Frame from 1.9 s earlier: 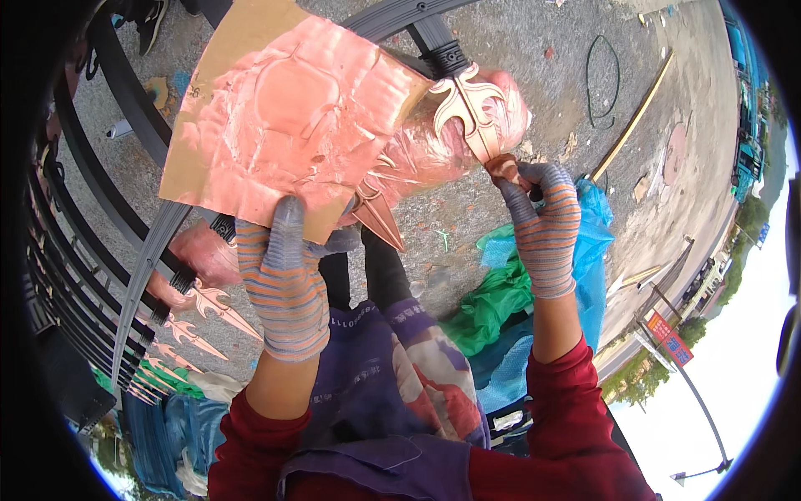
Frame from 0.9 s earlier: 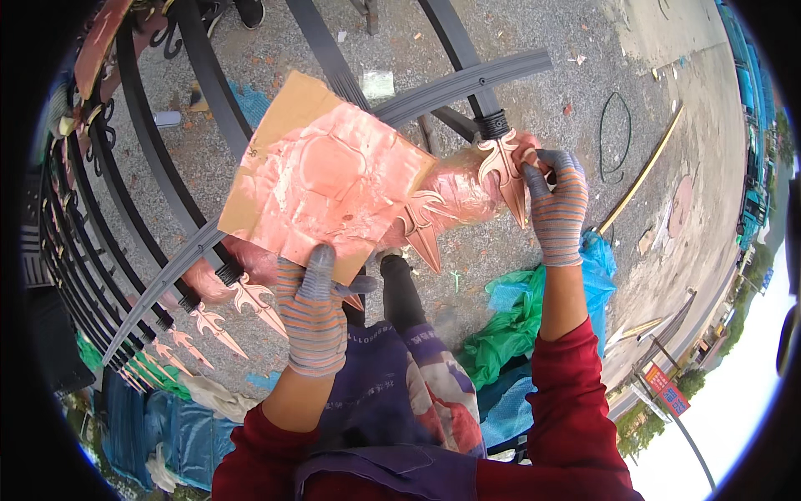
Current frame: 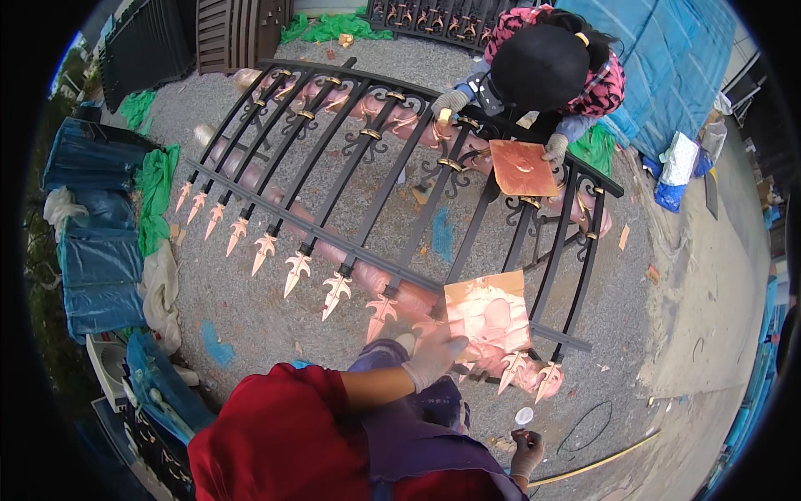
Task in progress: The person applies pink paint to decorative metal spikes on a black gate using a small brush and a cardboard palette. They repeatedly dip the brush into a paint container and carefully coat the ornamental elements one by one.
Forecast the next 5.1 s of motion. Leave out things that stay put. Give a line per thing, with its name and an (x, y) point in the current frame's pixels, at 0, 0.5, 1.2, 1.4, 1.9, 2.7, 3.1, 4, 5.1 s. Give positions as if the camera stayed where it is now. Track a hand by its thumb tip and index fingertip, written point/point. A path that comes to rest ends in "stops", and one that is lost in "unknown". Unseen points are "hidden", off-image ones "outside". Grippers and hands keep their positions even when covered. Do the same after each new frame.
paint-covered cardboard palette: (488, 316) (466, 294) (191, 310) (158, 331) (145, 288) (120, 244) (116, 182) (147, 99) outside
small paint-stained sponge: (519, 435) (500, 403) (468, 349) (394, 334) (354, 350) (210, 226) (181, 189) (185, 115) (261, 54)
left hand: (471, 341)/(474, 332) (449, 327)/(451, 314) (198, 340)/(197, 331) (166, 353)/(168, 347) (147, 311)/(153, 308) (121, 257)/(123, 256) (113, 195)/(115, 194) (142, 107)/(144, 107) (258, 4)/(262, 4)
right hand: (522, 437)/(525, 439) (534, 429)/(537, 427) (456, 355)/(464, 345) (392, 339)/(400, 327) (353, 345)/(363, 343) (208, 228)/(215, 219) (177, 195)/(184, 186) (183, 118)/(187, 114) (257, 55)/(263, 53)

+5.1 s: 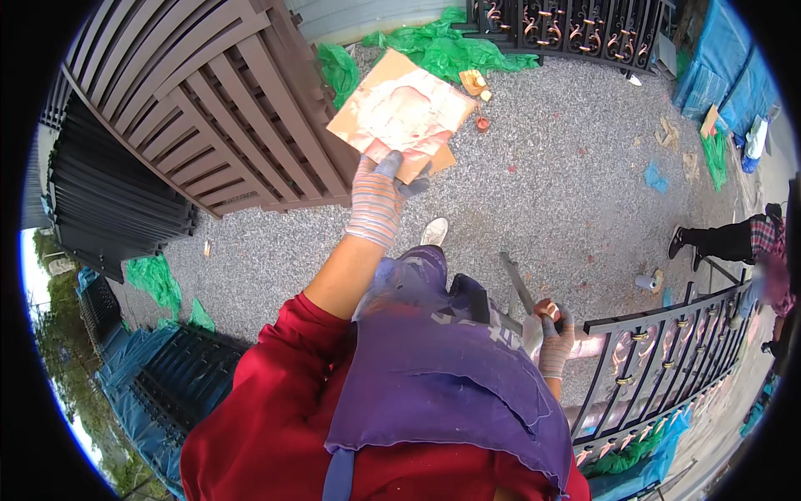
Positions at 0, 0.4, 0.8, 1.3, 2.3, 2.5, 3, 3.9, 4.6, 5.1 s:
paint-covered cardboard palette: (402, 115) (637, 135) (679, 130) (722, 130) (733, 286) (722, 307) (694, 330) (664, 359) stops
small paint-stained sponge: (546, 309) (581, 315) (651, 267) (667, 256) (717, 323) (721, 323) (695, 345) (628, 371) stops
left hand: (397, 156)/(392, 141) (622, 156)/(619, 149) (670, 145)/(665, 142) (713, 141)/(711, 141) (733, 270)/(729, 270) (725, 286)/(721, 287) (702, 311)/(698, 310) (678, 348)/(674, 341) stops
right hand: (545, 320)/(554, 309) (577, 321)/(589, 315) (652, 272)/(657, 269) (669, 260)/(671, 259) (720, 318)/(713, 329) (723, 316)/(720, 329) (695, 339)/(694, 351) (630, 368)/(624, 374) stops

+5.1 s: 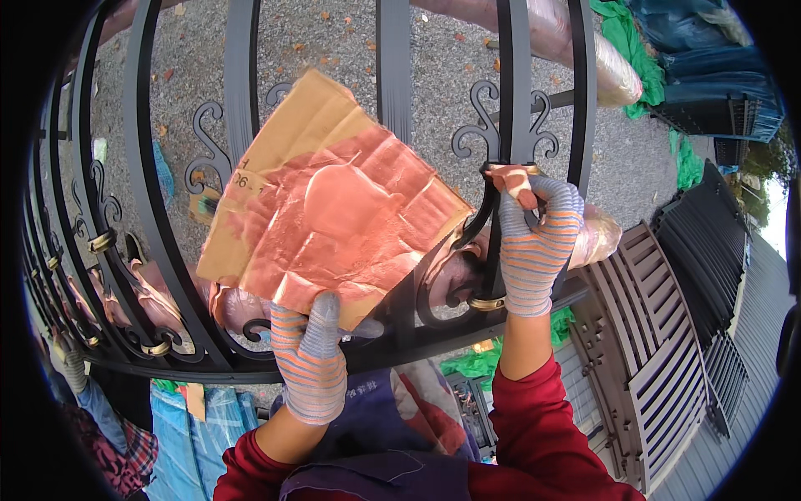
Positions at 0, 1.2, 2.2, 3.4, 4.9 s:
paint-covered cardboard palette: (330, 203) (399, 195) (376, 177) (359, 182) (369, 182)
small paint-stained sponge: (514, 187) (533, 222) (538, 183) (558, 181) (542, 169)
left hand: (326, 298)/(326, 282) (402, 286)/(391, 269) (383, 272)/(369, 254) (370, 275)/(346, 247) (377, 275)/(350, 246)
right hand: (517, 191)/(532, 190) (527, 244)/(559, 218) (536, 191)/(554, 182) (543, 188)/(560, 182) (542, 187)/(555, 170)

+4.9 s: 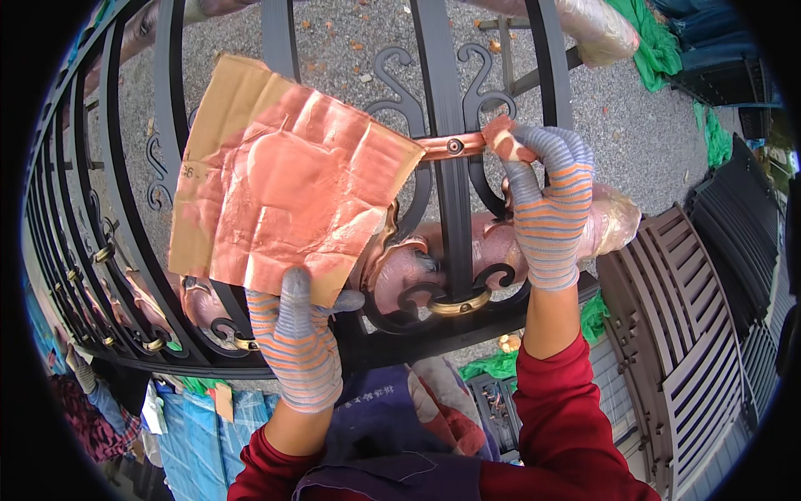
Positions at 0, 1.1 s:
paint-covered cardboard palette: (290, 180) (240, 225)
small paint-stained sponge: (508, 139) (607, 180)
left hand: (295, 275)/(284, 247) (256, 314)/(246, 282)
right hand: (514, 162)/(523, 138) (603, 194)/(621, 181)

